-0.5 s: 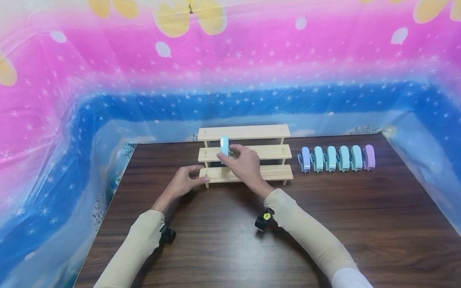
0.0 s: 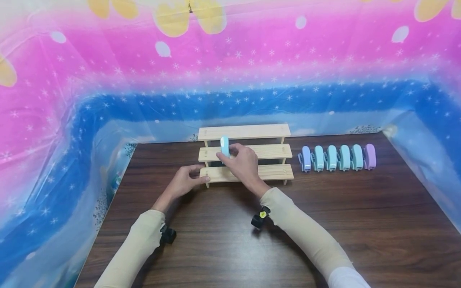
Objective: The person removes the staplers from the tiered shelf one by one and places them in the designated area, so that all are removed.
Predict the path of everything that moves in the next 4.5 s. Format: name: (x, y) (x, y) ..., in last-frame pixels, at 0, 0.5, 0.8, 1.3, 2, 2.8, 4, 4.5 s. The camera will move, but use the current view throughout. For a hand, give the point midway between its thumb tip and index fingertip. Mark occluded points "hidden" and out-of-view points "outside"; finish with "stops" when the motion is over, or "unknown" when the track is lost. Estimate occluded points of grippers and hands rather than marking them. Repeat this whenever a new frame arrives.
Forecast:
light blue stapler: (225, 148) (225, 147) (226, 149) (231, 150) (265, 139) (310, 128) (359, 125) (381, 129)
right hand: (219, 151) (220, 151) (221, 151) (227, 152) (259, 142) (301, 130) (347, 127) (366, 132)

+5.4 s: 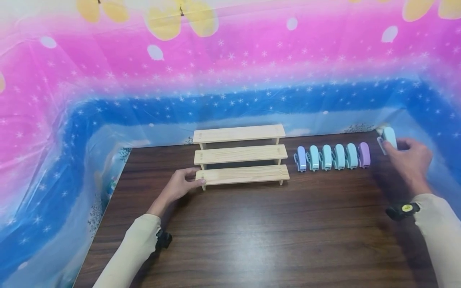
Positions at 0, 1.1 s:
light blue stapler: (390, 139) (381, 151)
right hand: (376, 142) (370, 151)

